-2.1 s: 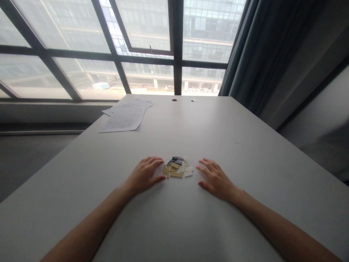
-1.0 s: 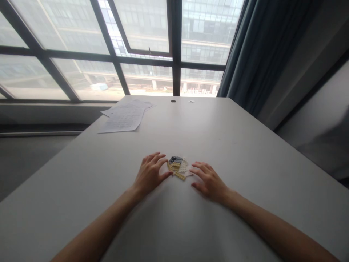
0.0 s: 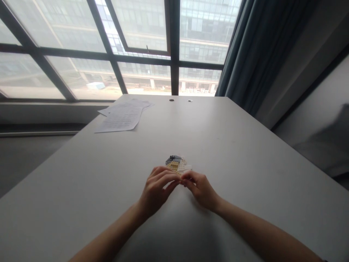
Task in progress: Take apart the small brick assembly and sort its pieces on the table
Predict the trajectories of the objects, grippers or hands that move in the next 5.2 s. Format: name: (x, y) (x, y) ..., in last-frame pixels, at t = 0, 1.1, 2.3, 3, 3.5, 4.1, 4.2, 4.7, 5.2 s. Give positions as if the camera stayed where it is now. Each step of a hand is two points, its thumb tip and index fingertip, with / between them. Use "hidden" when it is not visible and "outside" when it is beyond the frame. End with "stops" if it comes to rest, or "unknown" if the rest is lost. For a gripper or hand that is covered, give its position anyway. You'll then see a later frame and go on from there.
long narrow tan plate: (181, 177) (179, 181) (175, 191) stops
long narrow tan plate: hidden hidden (171, 170) (170, 171) (168, 172) (168, 173) (169, 174) (178, 176) (182, 177)
left hand: (178, 181)/(180, 179) (179, 188)/(177, 182) (168, 176)/(171, 165) (169, 179)/(172, 171) (170, 178)/(168, 168) (169, 179)/(169, 169) (170, 178)/(170, 167) (180, 183)/(178, 172) (179, 182)/(177, 183)
right hand: (183, 180)/(181, 182) (180, 186)/(181, 178) (188, 179)/(184, 173) (189, 179)/(185, 173) (189, 180)/(185, 173) (189, 179)/(184, 173) (187, 180)/(183, 173) (179, 182)/(178, 181) (185, 176)/(184, 168)

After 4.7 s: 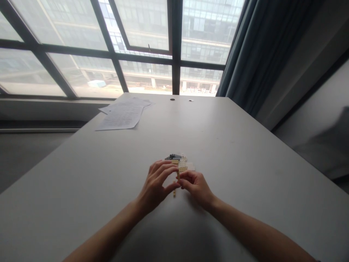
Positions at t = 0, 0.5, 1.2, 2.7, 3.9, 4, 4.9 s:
long narrow tan plate: (178, 175) (181, 176) (183, 178) (179, 187) stops
left hand: (179, 182)/(177, 171) (179, 181)/(177, 182) (173, 179)/(174, 172) (176, 195)/(176, 182) (173, 191)/(176, 182) (174, 195)/(175, 183) (175, 195)/(178, 179)
right hand: (178, 181)/(177, 180) (184, 175)/(184, 167) (185, 186)/(183, 169) (179, 196)/(179, 182) stops

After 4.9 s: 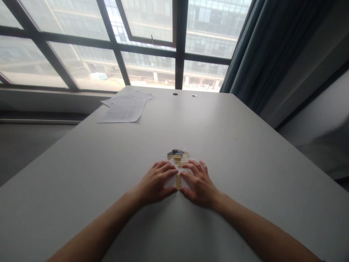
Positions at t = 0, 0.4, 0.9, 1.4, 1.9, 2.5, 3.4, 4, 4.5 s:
long wide tan plate: (183, 165) (184, 169) (186, 169) (186, 169) (184, 171) (186, 170) (184, 172) (181, 179) (175, 177)
left hand: (177, 189)/(180, 174) (172, 177)/(175, 168) (178, 187)/(178, 171) (180, 189)/(181, 174) (180, 187)/(183, 175) (182, 189)/(182, 174) (176, 175)/(179, 172) (184, 191)/(178, 176) (178, 187)/(175, 171)
right hand: (181, 190)/(180, 175) (191, 174)/(188, 169) (192, 171)/(190, 169) (191, 171)/(190, 170) (187, 174)/(189, 173) (190, 173)/(190, 171) (188, 173)/(189, 172) (183, 179)/(181, 171) (183, 178)/(184, 166)

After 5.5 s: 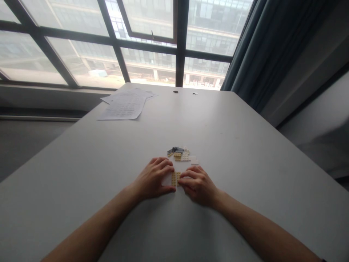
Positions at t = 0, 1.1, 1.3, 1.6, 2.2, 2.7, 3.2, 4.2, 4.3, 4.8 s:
short narrow tan plate: hidden hidden hidden (173, 156) (172, 156) (168, 159) (183, 170) (183, 172) stops
left hand: (175, 189)/(175, 174) (171, 163)/(174, 152) (171, 161)/(176, 155) (168, 159)/(169, 151) (166, 157)/(168, 157) (165, 159)/(165, 159) (180, 171)/(181, 170) (182, 175)/(182, 170) (181, 173)/(182, 168) (179, 173)/(184, 167)
right hand: (184, 186)/(177, 185) (186, 176)/(182, 172) (187, 176)/(182, 172) (186, 176)/(183, 172) (187, 175)/(183, 172) (187, 175)/(184, 172) (186, 171)/(185, 171) (185, 171)/(183, 168) (185, 172)/(183, 167) (182, 177)/(182, 168)

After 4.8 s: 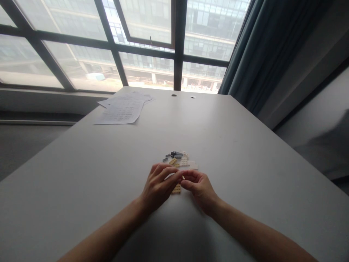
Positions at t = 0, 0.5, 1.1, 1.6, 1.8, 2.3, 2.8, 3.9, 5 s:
short narrow tan plate: (183, 178) (183, 181) (188, 178) (190, 176) (188, 176) (189, 176) (189, 176) (187, 179) (187, 180)
short wide tan plate: (177, 165) (177, 165) (177, 165) (177, 165) (175, 167) (173, 168) (163, 153) (185, 179) (184, 180)
left hand: (178, 179)/(183, 173) (178, 182)/(183, 178) (167, 169)/(171, 162) (168, 168)/(175, 162) (171, 168)/(174, 167) (171, 170)/(175, 167) (157, 151)/(167, 153) (183, 181)/(187, 179) (178, 195)/(180, 176)
right hand: (181, 184)/(181, 174) (183, 187)/(181, 181) (190, 183)/(188, 176) (190, 181)/(190, 174) (189, 181)/(189, 172) (190, 180)/(190, 173) (190, 180)/(190, 174) (190, 181)/(188, 176) (188, 184)/(186, 177)

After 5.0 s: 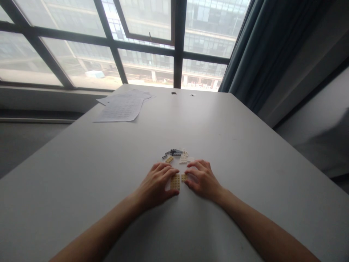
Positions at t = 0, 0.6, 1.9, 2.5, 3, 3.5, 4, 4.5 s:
tan rectangular brick: (170, 159) (170, 159) (180, 172) (180, 178) (192, 178) (192, 179) (192, 179) hidden
narrow gray brick: (177, 154) (177, 154) (177, 154) (177, 154) (177, 154) (177, 154) (177, 154) (174, 165)
left hand: (177, 192)/(179, 173) (178, 191)/(180, 175) (177, 172)/(180, 170) (179, 171)/(175, 173) (165, 160)/(164, 160) (156, 156)/(155, 155) (158, 158)/(158, 157) (175, 169)/(174, 160)
right hand: (186, 181)/(185, 175) (186, 181)/(185, 176) (185, 177)/(182, 172) (180, 187)/(180, 173) (193, 184)/(190, 175) (191, 177)/(189, 167) (178, 154)/(177, 156) (175, 164)/(176, 162)

